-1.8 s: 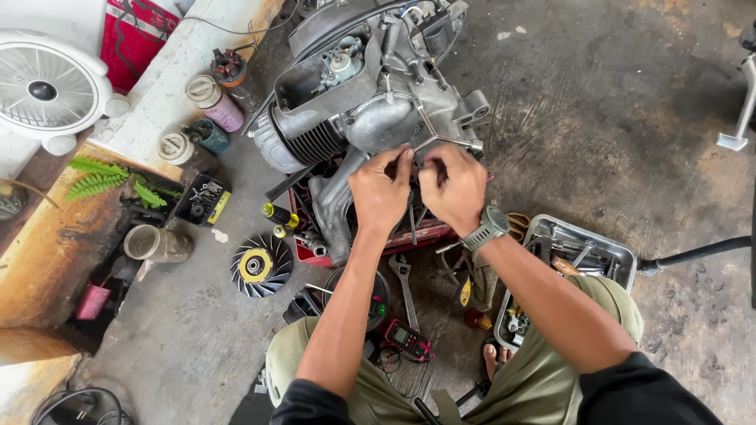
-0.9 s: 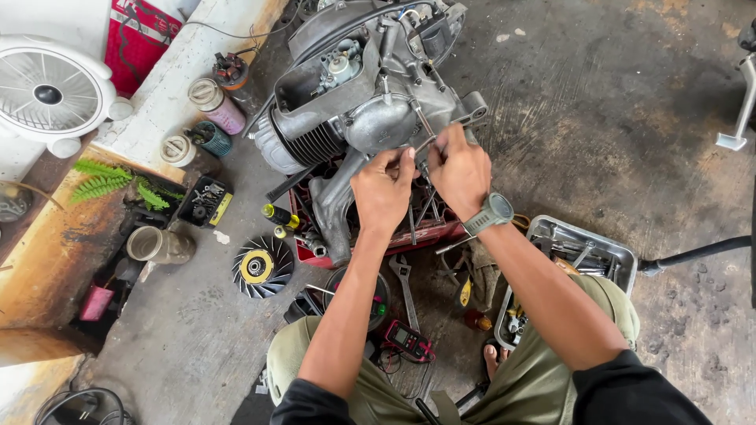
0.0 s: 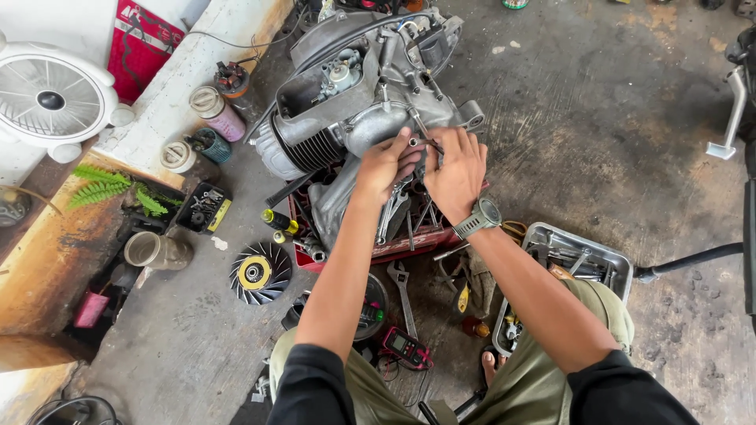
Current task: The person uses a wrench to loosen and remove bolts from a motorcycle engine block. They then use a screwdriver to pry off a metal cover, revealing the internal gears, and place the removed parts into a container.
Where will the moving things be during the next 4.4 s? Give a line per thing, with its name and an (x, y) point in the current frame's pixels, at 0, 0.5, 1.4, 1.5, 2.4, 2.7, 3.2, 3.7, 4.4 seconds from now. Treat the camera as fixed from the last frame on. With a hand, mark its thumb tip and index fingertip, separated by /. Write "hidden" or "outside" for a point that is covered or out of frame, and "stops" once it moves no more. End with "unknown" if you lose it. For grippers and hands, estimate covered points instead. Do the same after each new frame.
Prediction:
left hand: (408, 127)/(417, 136) (425, 119)/(422, 125) (429, 118)/(427, 123) stops
right hand: (432, 149)/(430, 137) (423, 157)/(417, 143) (443, 182)/(443, 163) (453, 171)/(453, 142) (431, 184)/(425, 140) (430, 201)/(406, 173) (466, 174)/(473, 132) (430, 193)/(417, 146) (423, 198)/(412, 157)

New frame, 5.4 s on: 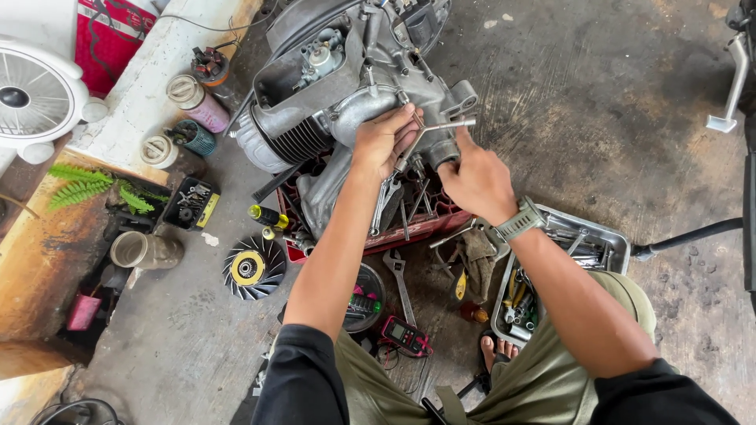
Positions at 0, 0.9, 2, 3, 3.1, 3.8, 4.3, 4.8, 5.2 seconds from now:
Y-shaped metal socket wrench: (423, 129) (419, 135) (426, 130) (423, 134) (424, 130) (418, 129) (412, 126) (400, 149) (335, 195)
left hand: (415, 103)/(412, 106) (412, 109)/(407, 106) (419, 102)/(413, 106) (416, 101)/(414, 106) (416, 102)/(415, 106) (412, 100)/(414, 104) (414, 104)/(412, 106) (397, 121)/(394, 123) (330, 175)/(337, 174)
right hand: (447, 170)/(459, 132) (425, 193)/(394, 150) (455, 169)/(459, 126) (436, 199)/(433, 164) (442, 190)/(445, 150) (418, 159)/(430, 129) (430, 137)/(425, 118) (437, 135)/(423, 119) (397, 98)/(400, 99)

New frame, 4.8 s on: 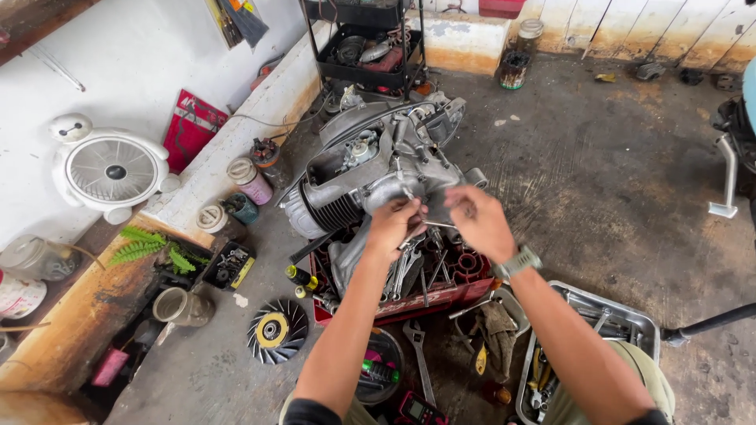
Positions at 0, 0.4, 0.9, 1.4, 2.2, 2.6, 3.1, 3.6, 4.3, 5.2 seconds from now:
Y-shaped metal socket wrench: (423, 221) (367, 256) (352, 261) (354, 256) (366, 266) stops
left hand: (421, 198)/(418, 200) (365, 239)/(369, 238) (353, 258)/(357, 259) (354, 253)/(358, 254) (367, 253)/(366, 252) stops
right hand: (454, 210)/(442, 197) (420, 180)/(423, 181) (418, 179)/(422, 185) (418, 182)/(423, 186) (423, 179)/(423, 189) (422, 180)/(424, 189) (420, 177)/(425, 187) (420, 180)/(424, 186) (422, 177)/(425, 182) (423, 183)/(428, 185)

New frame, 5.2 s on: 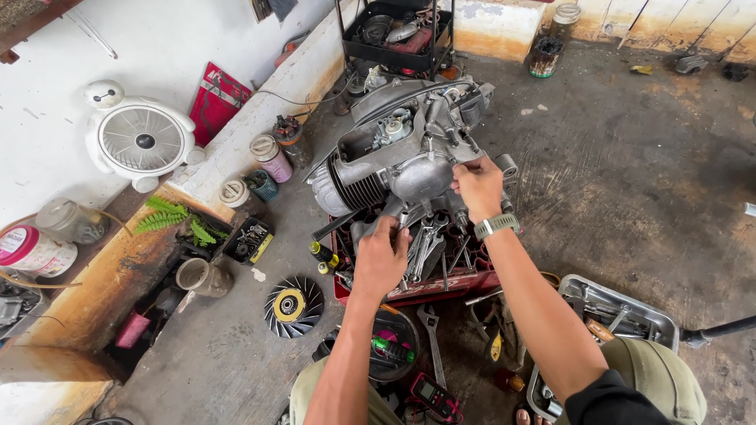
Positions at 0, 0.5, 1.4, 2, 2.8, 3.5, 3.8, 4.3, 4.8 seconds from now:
Y-shaped metal socket wrench: (399, 240) (393, 227) (372, 227) (368, 229) (327, 240) (309, 304) (317, 294) (337, 279) (388, 249)
small dark engine bolt: (463, 169) (434, 209) (454, 226) (448, 232) (435, 245) (405, 325) (403, 333) hidden hidden
left hand: (404, 230)/(402, 230) (409, 224)/(413, 218) (377, 226)/(385, 209) (369, 220)/(373, 208) (325, 226)/(320, 226) (315, 311)/(309, 309) (323, 308)/(317, 303) (337, 293)/(336, 292) (386, 250)/(388, 240)
right hand: (455, 165)/(459, 168) (435, 217)/(439, 206) (451, 229)/(452, 222) (450, 237)/(450, 231) (434, 251)/(435, 243) (405, 331)/(406, 327) (404, 335)/(402, 327) (413, 312)/(411, 309) (427, 246)/(423, 227)

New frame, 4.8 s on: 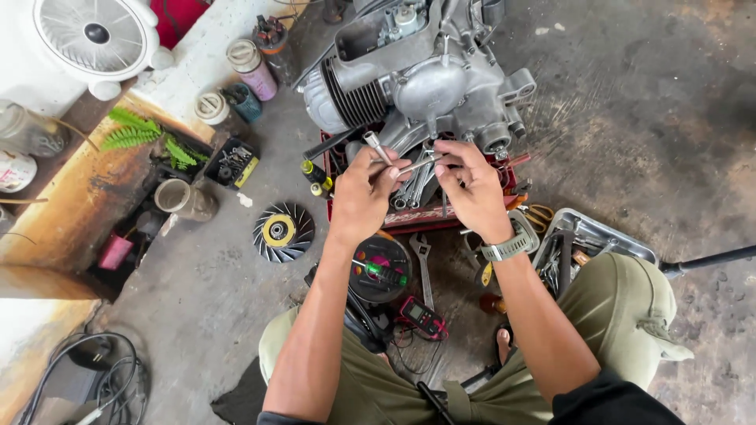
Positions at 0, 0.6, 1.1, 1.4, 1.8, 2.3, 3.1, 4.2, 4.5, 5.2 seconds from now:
Y-shaped metal socket wrench: (396, 170) (409, 150) (403, 131) (413, 129) (414, 124) (409, 110) (410, 101) (417, 110) (411, 122) (412, 121)
left hand: (395, 170)/(396, 159) (413, 153)/(415, 145) (405, 126)/(405, 138) (398, 124)/(404, 116) (384, 113)/(400, 123) (370, 105)/(384, 115) (397, 142)/(397, 143) (419, 98)/(418, 111) (413, 99)/(412, 109) (418, 97)/(414, 104)
right hand: (438, 168)/(436, 145) (414, 170)/(449, 117) (406, 146)/(409, 142) (411, 142)/(421, 150) (419, 107)/(416, 136) (411, 95)/(414, 124) (405, 112)/(423, 122) (416, 126)/(421, 125) (435, 125)/(395, 145) (417, 115)/(409, 138)

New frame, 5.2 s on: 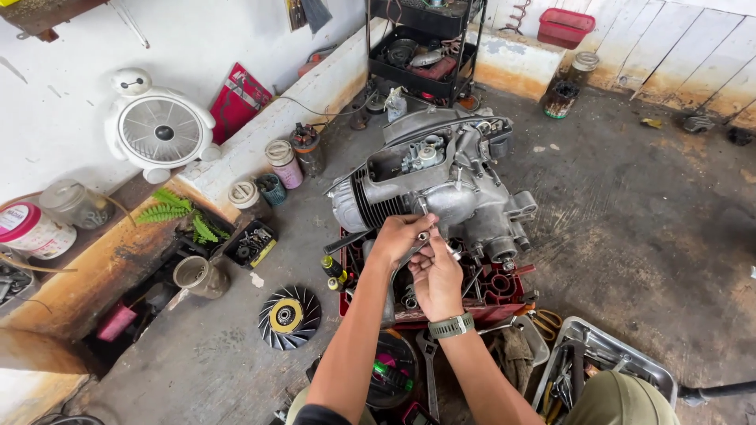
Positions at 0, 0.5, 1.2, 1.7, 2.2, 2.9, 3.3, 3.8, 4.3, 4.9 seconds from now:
left hand: (436, 214)/(431, 217) (437, 215)/(434, 217) (437, 219)/(433, 219) (438, 215)/(432, 214) (437, 216)/(432, 216) (438, 215)/(432, 216) (439, 214)/(434, 216) (437, 215)/(431, 213) (437, 213)/(433, 212) (426, 201)/(420, 211)
right hand: (435, 230)/(427, 249) (437, 242)/(436, 241) (431, 238)/(439, 238) (431, 241)/(418, 256) (440, 241)/(438, 234) (430, 241)/(449, 238) (437, 240)/(436, 241) (421, 232)/(431, 239) (443, 239)/(421, 257) (430, 240)/(424, 234)

